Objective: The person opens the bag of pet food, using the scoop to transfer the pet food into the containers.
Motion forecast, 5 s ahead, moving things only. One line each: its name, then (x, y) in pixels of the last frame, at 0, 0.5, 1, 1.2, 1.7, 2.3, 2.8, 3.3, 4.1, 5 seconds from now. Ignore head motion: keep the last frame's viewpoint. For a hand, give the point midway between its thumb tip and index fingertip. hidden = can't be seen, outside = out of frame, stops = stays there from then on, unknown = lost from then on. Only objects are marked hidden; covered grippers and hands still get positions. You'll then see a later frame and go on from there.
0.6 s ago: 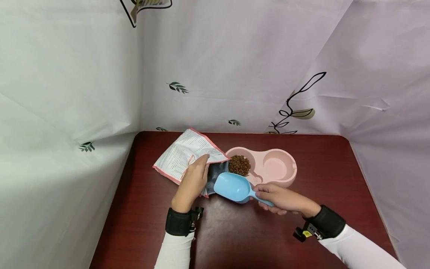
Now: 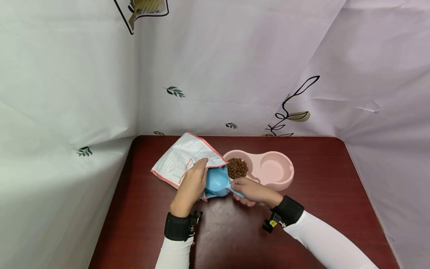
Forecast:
light blue plastic scoop: (218, 183) (214, 182) (212, 182) (211, 182) (210, 182) (212, 181) (214, 182) (215, 182) (219, 183) (276, 185)
right hand: (231, 192) (221, 189) (215, 188) (213, 188) (212, 187) (221, 194) (226, 197) (227, 198) (231, 197) (292, 201)

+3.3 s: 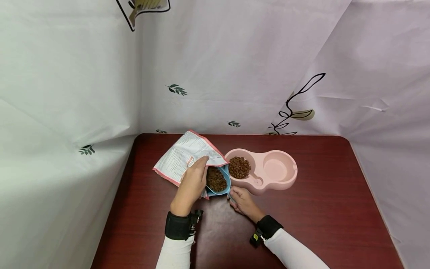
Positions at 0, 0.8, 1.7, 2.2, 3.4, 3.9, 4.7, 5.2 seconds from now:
light blue plastic scoop: (218, 181) (221, 182) (279, 184) (294, 178) (297, 171) (297, 168) (298, 165) (305, 156)
right hand: (229, 197) (233, 196) (296, 201) (310, 192) (316, 181) (313, 179) (315, 180) (322, 176)

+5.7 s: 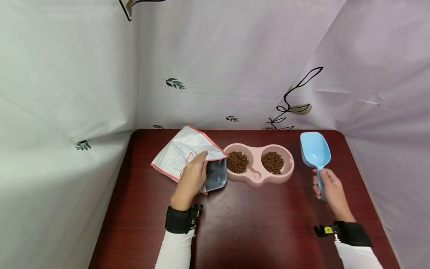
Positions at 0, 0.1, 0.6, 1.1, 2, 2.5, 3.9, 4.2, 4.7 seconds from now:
light blue plastic scoop: (316, 155) (316, 159) (307, 167) stops
right hand: (321, 173) (319, 174) (308, 179) (303, 182) (302, 182) (313, 194) (252, 178) (228, 172) (221, 172)

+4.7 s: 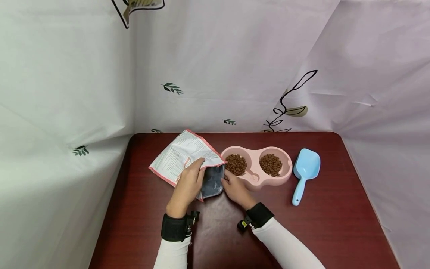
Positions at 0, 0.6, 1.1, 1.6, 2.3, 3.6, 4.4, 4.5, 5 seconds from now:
red and white pet food bag: (187, 164) (188, 166) (193, 175) (196, 182) (196, 182) (198, 185) (205, 197) (210, 198) (225, 184)
left hand: (205, 164) (205, 166) (207, 173) (200, 172) (192, 196) (187, 195) (188, 202) (192, 201) (203, 173)
right hand: (219, 174) (221, 181) (227, 188) (227, 197) (222, 190) (219, 172) (235, 192) (241, 194) (257, 182)

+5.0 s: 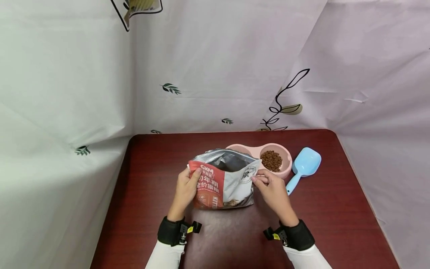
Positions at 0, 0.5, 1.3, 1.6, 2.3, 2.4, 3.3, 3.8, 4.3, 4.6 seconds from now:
left hand: (202, 170) (201, 163) (201, 156) (198, 156) (204, 157) (204, 157) (209, 156) (209, 155) (216, 157) (218, 159)
right hand: (254, 178) (254, 170) (253, 155) (256, 156) (257, 158) (258, 158) (255, 157) (250, 156) stops

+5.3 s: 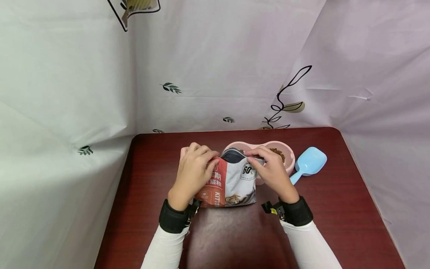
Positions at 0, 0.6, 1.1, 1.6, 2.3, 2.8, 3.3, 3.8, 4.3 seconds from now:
left hand: (220, 158) (222, 159) (221, 159) (226, 158) (229, 160) (230, 160) (236, 162) (236, 164) (236, 166)
right hand: (247, 158) (252, 158) (253, 158) (253, 159) (252, 160) (248, 162) (246, 162) (243, 165) (241, 168)

